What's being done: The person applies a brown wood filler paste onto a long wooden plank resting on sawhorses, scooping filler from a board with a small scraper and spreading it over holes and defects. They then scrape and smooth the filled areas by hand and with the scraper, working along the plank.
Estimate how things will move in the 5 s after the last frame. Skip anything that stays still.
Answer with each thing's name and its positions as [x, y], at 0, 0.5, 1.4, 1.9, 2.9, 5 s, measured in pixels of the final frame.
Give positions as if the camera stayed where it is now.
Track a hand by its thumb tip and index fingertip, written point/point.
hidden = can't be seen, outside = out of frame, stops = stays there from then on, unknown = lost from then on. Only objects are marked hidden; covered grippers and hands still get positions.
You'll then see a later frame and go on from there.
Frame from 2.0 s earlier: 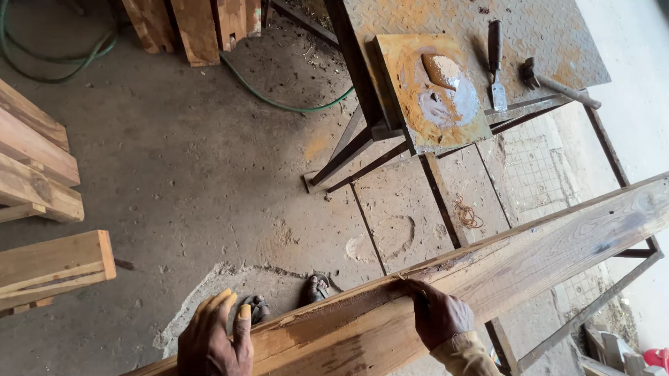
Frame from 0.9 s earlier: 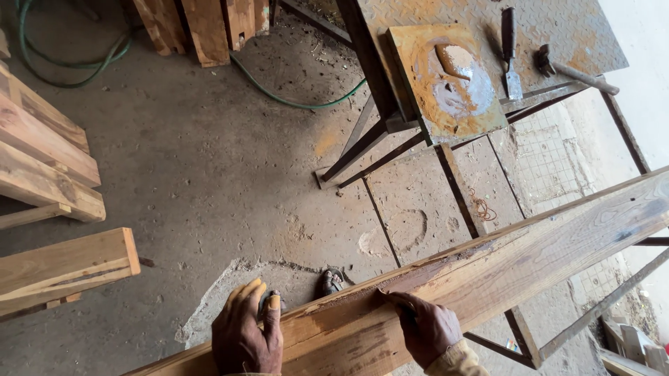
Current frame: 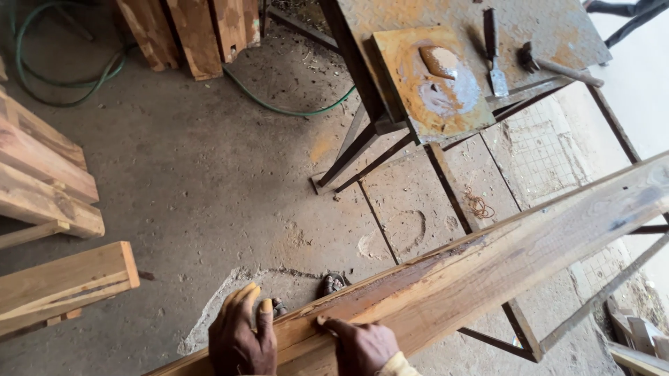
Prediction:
small flat metal scraper: [326, 326] [474, 257] [467, 247] [439, 255] [458, 223] [489, 199]
left hand: [267, 300]/[254, 288] [262, 312]/[251, 304] [271, 310]/[254, 302] [276, 315]/[255, 301] [270, 316]/[253, 306] unknown
right hand: [338, 333]/[325, 319] [486, 279]/[471, 253] [473, 251]/[479, 254] [416, 240]/[423, 240] [444, 227]/[458, 236] [491, 203]/[480, 191]

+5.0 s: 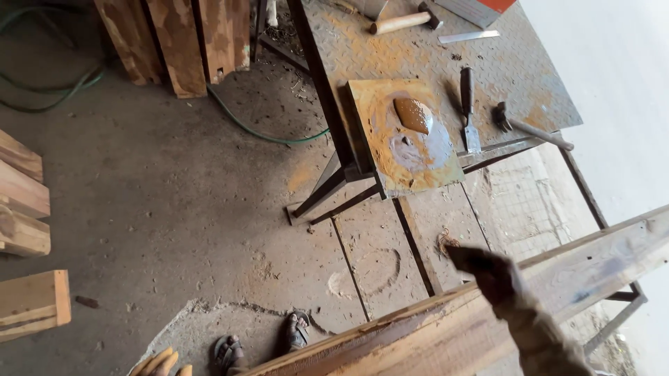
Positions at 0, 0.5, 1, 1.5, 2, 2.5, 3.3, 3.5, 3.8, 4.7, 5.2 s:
small flat metal scraper: [462, 258] [435, 129] [420, 138] [417, 129] [416, 128] [417, 136] [455, 187] [461, 251] [449, 312] [475, 340] [433, 281]
right hand: [463, 263]/[454, 248] [440, 130]/[433, 129] [423, 136]/[420, 134] [417, 131]/[418, 129] [420, 132]/[413, 132] [420, 142]/[423, 147] [471, 192]/[449, 188] [476, 263]/[459, 244] [450, 315]/[445, 291] [476, 343]/[457, 327] [413, 267]/[431, 278]

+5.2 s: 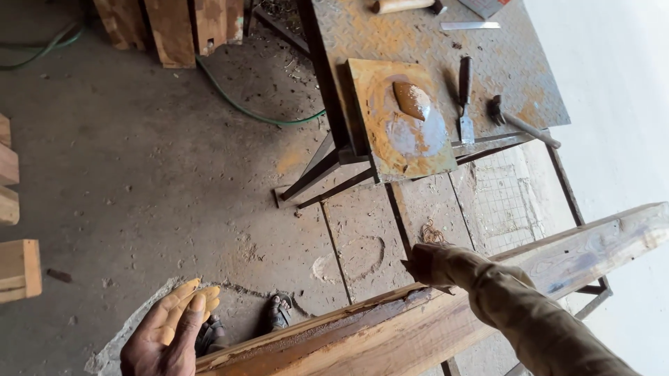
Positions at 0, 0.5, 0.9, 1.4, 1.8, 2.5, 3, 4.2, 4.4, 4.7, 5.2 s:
small flat metal scraper: [422, 275] [406, 274] [386, 281] [376, 282] [402, 252] [420, 297] [397, 312] [400, 326] [432, 290] [400, 268] [392, 278]
left hand: [199, 301]/[196, 286] [188, 302]/[186, 290] [190, 303]/[189, 289] [192, 300]/[191, 288] [200, 297]/[199, 285] [239, 298]/[236, 284] [254, 294]/[250, 280] [243, 299]/[243, 282] [222, 312]/[219, 292] [183, 355]/[180, 330] [209, 368]/[190, 346]
right hand: [402, 260]/[420, 271] [393, 268]/[404, 274] [376, 274]/[388, 276] [356, 272]/[374, 281] [401, 248]/[394, 250] [431, 311]/[417, 290] [408, 329]/[397, 306] [398, 332]/[386, 313] [429, 287]/[417, 286] [385, 263]/[409, 280] [396, 272]/[396, 271]

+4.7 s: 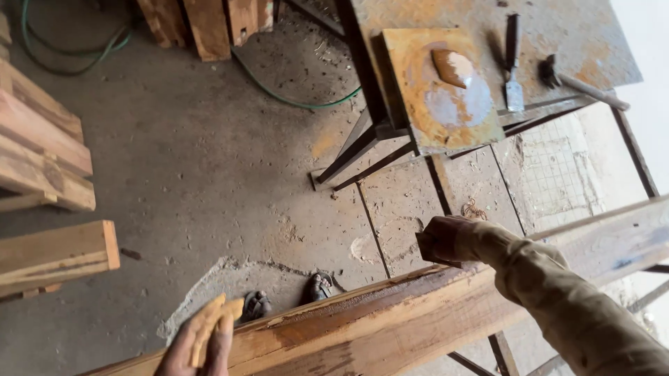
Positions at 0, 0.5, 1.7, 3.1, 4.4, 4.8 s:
small flat metal scraper: [435, 250] [426, 261] [400, 265] [324, 281] [283, 289] [282, 290]
left hand: [226, 326]/[221, 304] [250, 340]/[231, 319] [264, 327]/[240, 304] [258, 324]/[235, 299] [233, 338]/[208, 295] [226, 343]/[199, 295]
right hand: [419, 245]/[445, 262] [429, 256]/[430, 255] [393, 260]/[391, 260] [320, 279]/[323, 277] [278, 282]/[286, 287] [264, 280]/[280, 283]

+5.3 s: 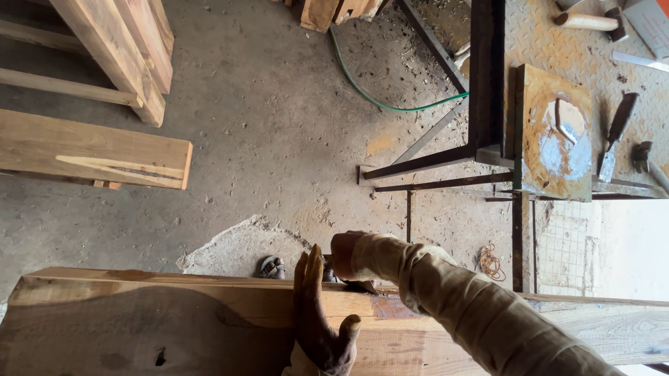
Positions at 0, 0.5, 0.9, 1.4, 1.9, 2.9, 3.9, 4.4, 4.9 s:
small flat metal scraper: [353, 280] [334, 270] [373, 242] [384, 333] [427, 334] [488, 320] [444, 334] [408, 323] [422, 320]
left hand: [354, 315]/[315, 259] [354, 321]/[312, 262] [350, 324]/[308, 266] [381, 337]/[345, 273] [367, 339]/[327, 277] [366, 334]/[329, 273] [365, 330]/[327, 270] stops
right hand: [357, 262]/[369, 261] [344, 260]/[350, 272] [381, 246]/[371, 246] [391, 345]/[391, 319] [429, 346]/[428, 322] [492, 328]/[490, 315] [438, 341]/[437, 316] [415, 339]/[412, 310] [423, 336]/[420, 308]

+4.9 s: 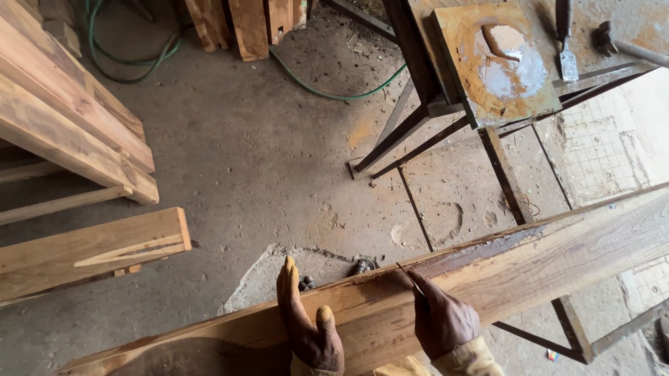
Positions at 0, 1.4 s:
small flat metal scraper: [409, 279] [404, 298]
right hand: [413, 293]/[405, 269] [411, 301]/[398, 287]

